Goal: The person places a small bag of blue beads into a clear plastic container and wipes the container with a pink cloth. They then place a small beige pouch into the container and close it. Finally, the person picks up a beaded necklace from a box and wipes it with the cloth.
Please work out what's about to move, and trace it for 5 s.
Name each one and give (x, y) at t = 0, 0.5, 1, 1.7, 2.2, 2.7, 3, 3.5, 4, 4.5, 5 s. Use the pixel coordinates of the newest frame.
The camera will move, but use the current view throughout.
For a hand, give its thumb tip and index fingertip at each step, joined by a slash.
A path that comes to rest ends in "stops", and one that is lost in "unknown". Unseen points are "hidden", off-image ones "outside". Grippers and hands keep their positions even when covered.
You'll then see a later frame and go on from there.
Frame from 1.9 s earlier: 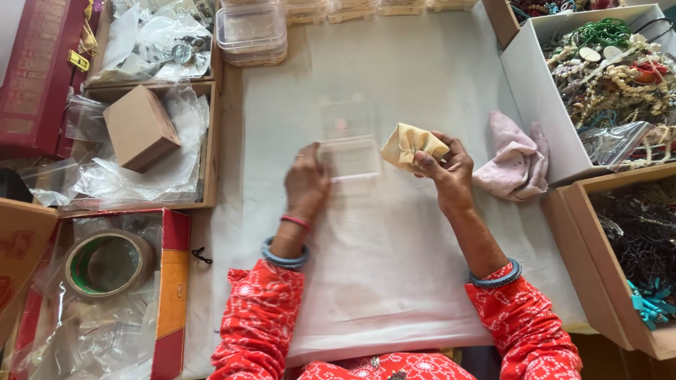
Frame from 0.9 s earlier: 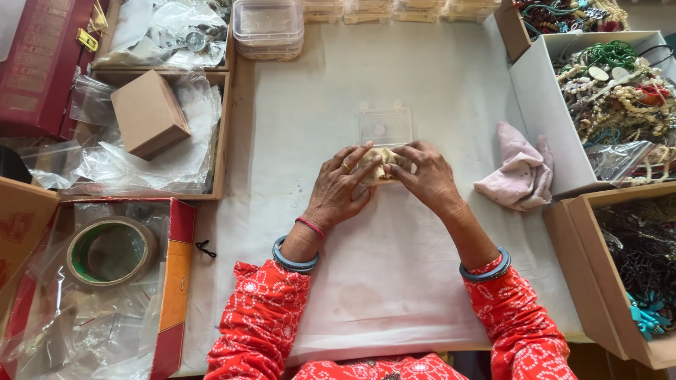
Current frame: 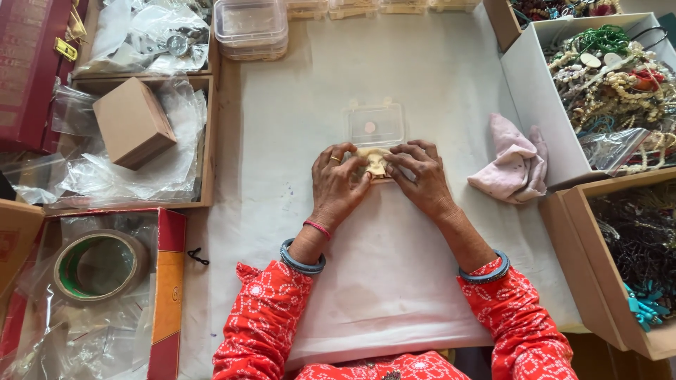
left hand: (369, 176)/(363, 165) (368, 175)/(367, 166) (368, 177)/(367, 162) (368, 174)/(353, 153) (342, 177)/(358, 153) (355, 184)/(360, 157) (362, 189)/(362, 157) (358, 188)/(362, 158) (359, 188)/(361, 157) (361, 187)/(360, 159) (361, 187)/(357, 150)
right hand: (389, 169)/(387, 156) (383, 174)/(377, 162) (376, 173)/(380, 158) (427, 133)/(413, 128) (397, 167)/(398, 159) (394, 170)/(396, 158) (394, 170)/(396, 158) (393, 171)/(396, 159) (395, 191)/(394, 160) (394, 190)/(394, 173) (405, 170)/(410, 149)

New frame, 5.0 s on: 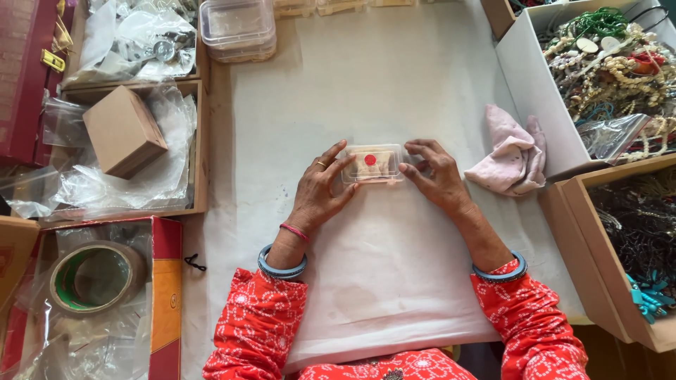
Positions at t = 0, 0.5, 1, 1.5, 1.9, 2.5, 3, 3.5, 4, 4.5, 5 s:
clear plastic container with red sticker: (373, 165) (367, 165) (368, 164) (371, 159) (383, 150) outside outside outside outside hidden hidden
small beige pouch: (373, 166) (367, 166) (367, 166) (370, 161) (382, 152) outside outside outside hidden hidden hidden
pink cloth: (509, 156) (509, 156) (509, 156) (509, 156) (509, 156) (509, 156) (509, 156) (509, 156) (509, 156) (507, 141) (516, 151)
left hand: (356, 187)/(350, 150) (351, 181)/(337, 133) (351, 180)/(339, 133) (352, 175)/(343, 135) (361, 181)/(346, 133) (356, 170)/(356, 148) (353, 169)/(355, 147) (353, 168)/(355, 149) (356, 168)/(357, 151) (356, 175)/(357, 160) (356, 175)/(357, 162)
right hand: (399, 168)/(404, 147) (397, 174)/(396, 146) (397, 172)/(399, 140) (399, 166)/(399, 144) (413, 152)/(417, 133) outside outside outside outside (483, 164)/(513, 117) (503, 179)/(515, 170)

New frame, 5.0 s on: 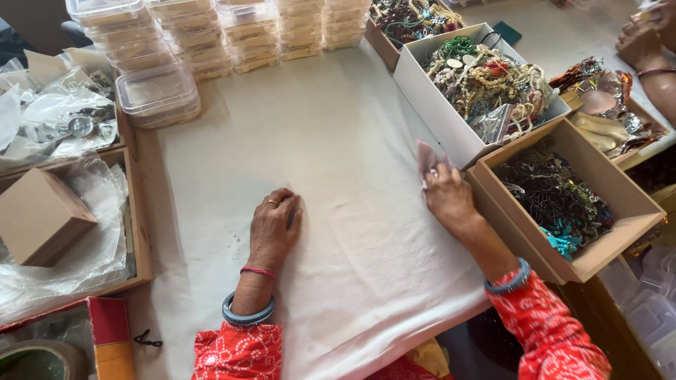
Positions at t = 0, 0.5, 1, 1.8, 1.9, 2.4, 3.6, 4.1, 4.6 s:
pink cloth: (427, 164) (436, 185) (440, 201) stops
tangle of dark beaded necklaces: (553, 194) (553, 194) (553, 194) (536, 191) (544, 188) (562, 192) (553, 204) stops
right hand: (424, 188)/(432, 179) (433, 209)/(436, 189) (501, 218)/(496, 196) (538, 208)/(537, 188) (552, 197)/(549, 182) (591, 188)/(587, 173) (584, 174)/(582, 168) (563, 161)/(556, 154) (551, 169)/(543, 158)

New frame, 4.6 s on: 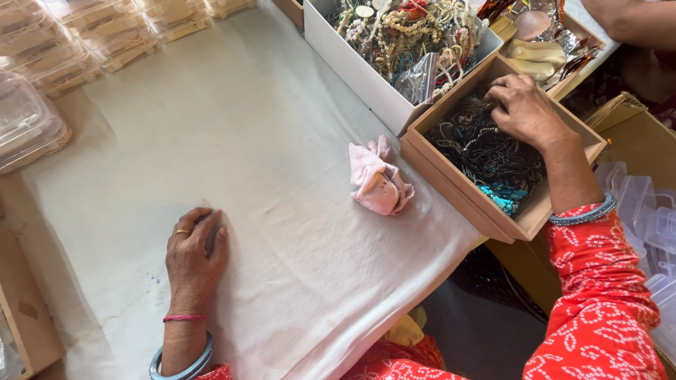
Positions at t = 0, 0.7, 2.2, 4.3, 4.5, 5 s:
cream beaded necklace with tag: hidden hidden (516, 99) (549, 66) (539, 74) (498, 125)
right hand: (495, 112)/(486, 101) (523, 83)/(526, 73) (538, 78)/(536, 70) (632, 10)/(629, 5) (616, 34)/(614, 29) (554, 95)/(555, 87)

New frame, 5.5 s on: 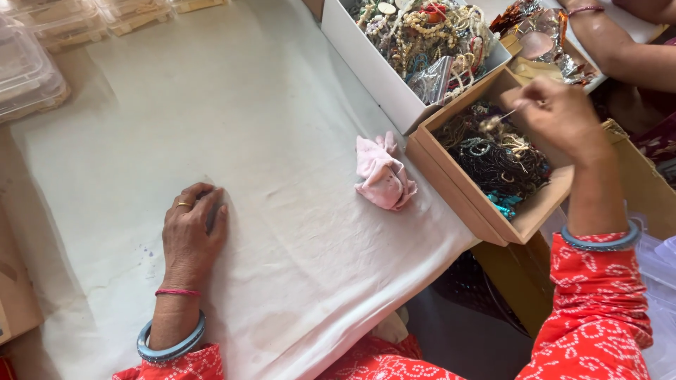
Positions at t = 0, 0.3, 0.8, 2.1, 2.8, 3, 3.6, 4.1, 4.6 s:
cream beaded necklace with tag: (499, 122) (534, 111) (525, 120) (474, 142) (454, 145) (454, 154) (603, 129) (558, 179) (323, 237)
brown cord necklace with gold beads: hidden hidden hidden (464, 126) (469, 103) (476, 104) (479, 120) (499, 137) hidden
left hand: (223, 209)/(219, 194) (222, 209)/(219, 193) (223, 205)/(220, 191) (466, 122)/(461, 122) (451, 74)/(453, 81) (448, 62)/(452, 68) (497, 68)/(501, 68) (447, 178)/(452, 135) (222, 238)/(241, 216)
right hand: (514, 105)/(519, 100) (607, 70)/(607, 66) (590, 67)/(595, 68) (498, 100)/(495, 87) (462, 153)/(451, 135) (467, 154)/(468, 144) (675, 107)/(661, 111) (646, 135)/(613, 137) (330, 228)/(321, 220)

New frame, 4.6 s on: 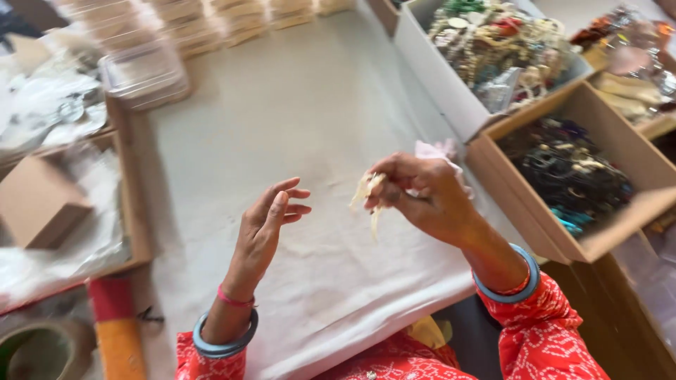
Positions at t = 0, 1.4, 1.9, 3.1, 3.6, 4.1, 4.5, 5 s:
pink cloth: (441, 158) (410, 163) (409, 165) (316, 155) (297, 180) (355, 129) (325, 141) (342, 145)
cream beaded necklace with tag: (369, 197) (284, 172) (336, 133) (297, 201) (285, 209) (287, 193) (306, 200) (300, 206)
left hand: (283, 194)/(299, 180) (318, 206)/(319, 201) (327, 133)/(319, 120) (258, 244)/(240, 216) (239, 252)/(227, 223) (276, 211)/(263, 195) (300, 213)/(299, 207) (297, 240)/(294, 232)
right hand: (375, 189)/(368, 182) (398, 190)/(410, 167) (399, 190)/(409, 168) (333, 170)/(329, 150) (318, 190)/(306, 180) (357, 144)/(371, 117) (345, 162)/(336, 144) (353, 160)/(343, 136)

